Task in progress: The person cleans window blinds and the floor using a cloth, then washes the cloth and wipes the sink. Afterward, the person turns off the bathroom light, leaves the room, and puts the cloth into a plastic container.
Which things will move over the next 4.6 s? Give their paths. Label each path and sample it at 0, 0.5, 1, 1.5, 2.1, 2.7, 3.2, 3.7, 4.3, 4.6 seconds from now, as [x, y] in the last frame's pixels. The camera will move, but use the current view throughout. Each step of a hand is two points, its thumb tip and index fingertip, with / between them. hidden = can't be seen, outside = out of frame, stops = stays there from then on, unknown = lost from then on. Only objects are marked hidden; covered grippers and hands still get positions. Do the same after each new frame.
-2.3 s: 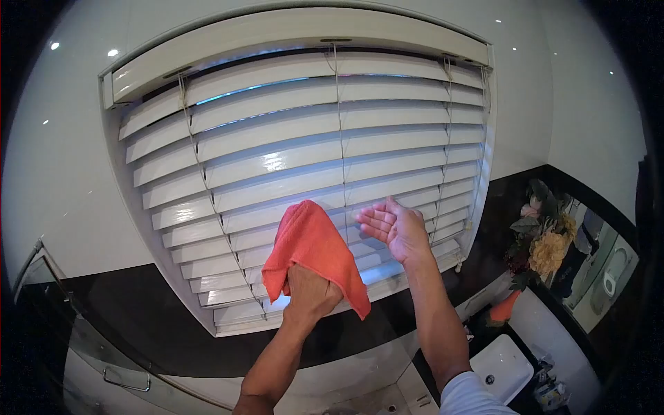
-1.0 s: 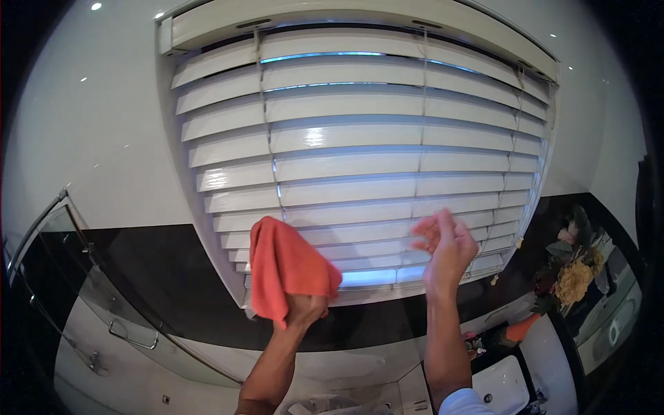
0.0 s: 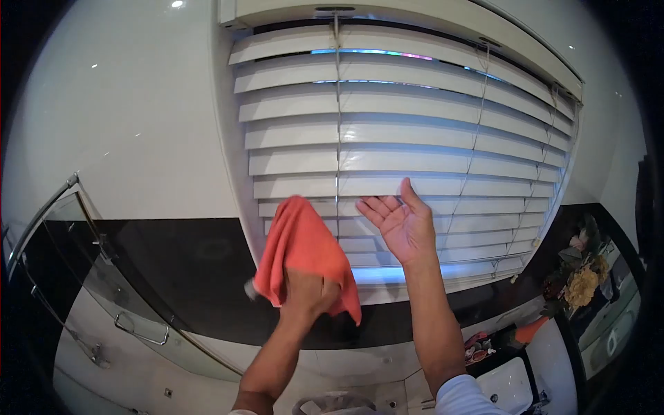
coral red cleaning cloth: [303, 252] [306, 214] [276, 263] [313, 226] [296, 222] [320, 267] [366, 232] [380, 230] [375, 227] [399, 222]
left hand: [342, 270]/[337, 243] [336, 223]/[329, 193] [306, 277]/[303, 263] [344, 246]/[337, 209] [324, 231]/[316, 200] [350, 292]/[345, 260] [394, 246]/[377, 208] [410, 254]/[413, 223] [402, 242]/[396, 212] [426, 247]/[421, 240]
right hand: [412, 179]/[389, 180] [401, 178]/[378, 179] [383, 226]/[366, 232] [376, 190]/[360, 187] [380, 192]/[362, 191] [400, 218]/[384, 219] [438, 200]/[418, 196] [433, 203]/[417, 203] [493, 205]/[477, 211] [487, 200]/[475, 202]

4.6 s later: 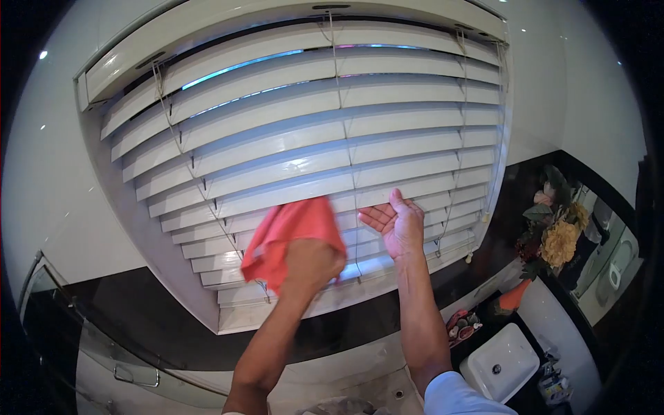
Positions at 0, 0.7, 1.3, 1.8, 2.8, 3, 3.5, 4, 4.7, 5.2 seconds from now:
coral red cleaning cloth: [295, 236] [290, 246] [392, 366] [474, 327] [407, 227] [417, 212] [427, 224] [496, 279] [487, 210] [474, 203]
left hand: [332, 255]/[326, 249] [310, 247]/[299, 230] [373, 359]/[382, 338] [330, 222]/[338, 216] [320, 202]/[346, 201] [329, 202]/[352, 202] [326, 203]/[353, 207] [414, 243]/[417, 228] [419, 187]/[422, 186] [418, 186]/[425, 184]
right hand: [394, 188]/[380, 193] [400, 192]/[389, 197] [400, 343]/[395, 348] [479, 310]/[473, 309] [384, 226]/[390, 200] [395, 211]/[403, 184] [410, 220]/[413, 190] [525, 271]/[518, 256] [473, 198]/[483, 171] [466, 183]/[468, 161]

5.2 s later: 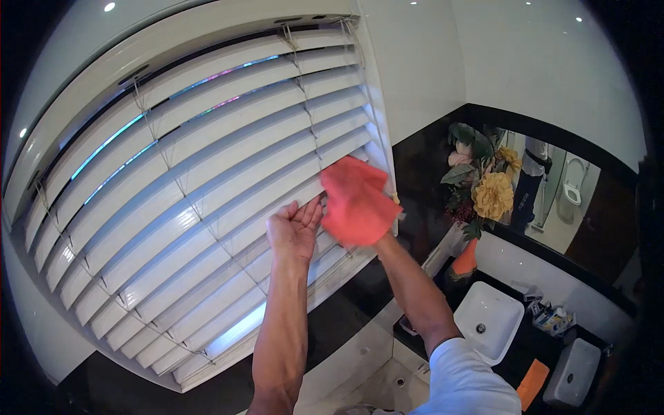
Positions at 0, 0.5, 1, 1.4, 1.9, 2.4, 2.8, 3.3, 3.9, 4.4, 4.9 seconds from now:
coral red cleaning cloth: [358, 201] [356, 216] [364, 231] [366, 315] [326, 414] [283, 411] outside outside [223, 351] [214, 309] [195, 321]
left hand: [291, 205]/[299, 200] [292, 208]/[299, 203] [293, 210]/[302, 203] [370, 326]/[370, 321] [328, 387]/[330, 390] [259, 399]/[262, 395] outside outside [265, 360]/[250, 344] [256, 307]/[246, 296] [223, 318]/[214, 310]
right hand: [343, 184]/[336, 160] [336, 203]/[333, 179] [348, 216]/[339, 198] [370, 305]/[367, 296] [338, 363]/[339, 362] [303, 399]/[275, 396] [284, 403]/[275, 404] [244, 316]/[239, 313] [281, 233]/[266, 237] [275, 236]/[260, 237] [273, 234]/[257, 234]

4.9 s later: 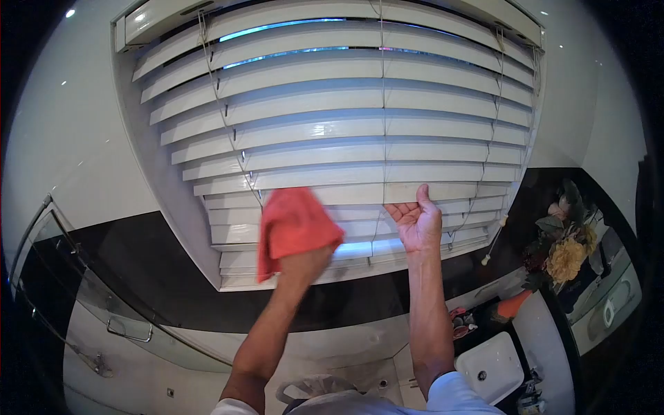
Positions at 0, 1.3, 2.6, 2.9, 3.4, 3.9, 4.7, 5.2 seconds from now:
coral red cleaning cloth: [297, 227] [237, 264] [259, 306] [337, 344] [436, 351] [473, 301] [429, 208] [449, 207]
left hand: [329, 237]/[324, 225] [265, 281]/[264, 265] [281, 337]/[272, 307] [313, 347]/[330, 325] [357, 233]/[362, 226] [359, 197]/[373, 198] [352, 195]/[372, 196] [350, 198]/[371, 203]
right hand: [426, 184]/[408, 177] [309, 205]/[302, 214] [296, 232]/[287, 240] [363, 338]/[360, 341] [448, 335]/[442, 333] [482, 296]/[477, 290] [422, 221]/[425, 208] [435, 217]/[433, 213]

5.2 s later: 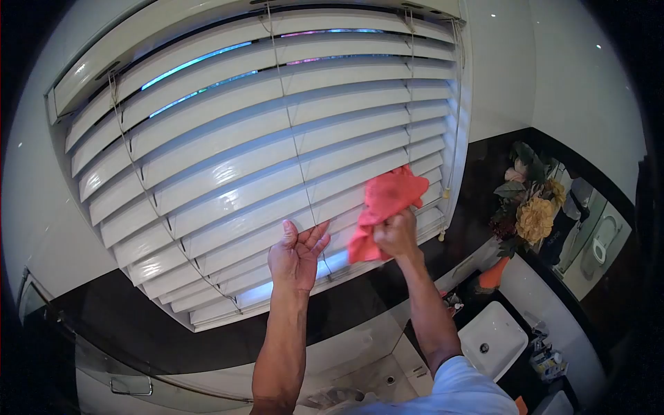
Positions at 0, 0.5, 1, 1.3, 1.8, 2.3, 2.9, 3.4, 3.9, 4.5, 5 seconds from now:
coral red cleaning cloth: [387, 205] [467, 267] [460, 187] [429, 185] [441, 175] [463, 189] [391, 333] [309, 385] [294, 398] [241, 338] [259, 300]
left hand: [282, 222]/[304, 221] [360, 248]/[362, 233] [376, 185]/[384, 184] [370, 184]/[381, 182] [373, 185]/[384, 184] [368, 188]/[381, 188] [391, 352]/[394, 342] [323, 381]/[323, 370] [253, 385]/[268, 382] [266, 356]/[262, 333] [297, 315]/[291, 300]
right hand: [374, 219]/[372, 215] [503, 263]/[487, 243] [439, 208]/[438, 199] [413, 201]/[411, 178] [418, 197]/[417, 175] [440, 200]/[445, 187] [412, 318]/[402, 314] [295, 368]/[294, 346] [332, 361]/[328, 361] [292, 255]/[285, 263] [298, 236]/[282, 238]

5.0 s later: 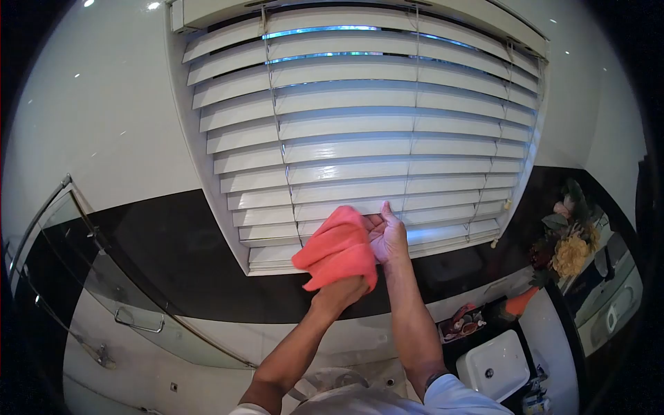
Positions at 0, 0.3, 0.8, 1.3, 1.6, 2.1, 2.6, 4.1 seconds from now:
coral red cleaning cloth: [337, 250] [324, 237] [323, 253] [288, 241] [281, 243] [289, 323] [420, 305] [441, 219]
left hand: [370, 271]/[366, 257] [359, 250]/[356, 235] [345, 261]/[344, 241] [316, 251]/[310, 237] [310, 256]/[308, 242] [313, 329]/[304, 315] [360, 333]/[365, 326] [387, 203]/[392, 205]
right hand: [388, 201]/[371, 200] [389, 203]/[375, 201] [393, 203]/[375, 198] [352, 202]/[332, 202] [349, 202]/[329, 203] [363, 278]/[358, 289] [456, 302]/[429, 298] [418, 207]/[422, 201]

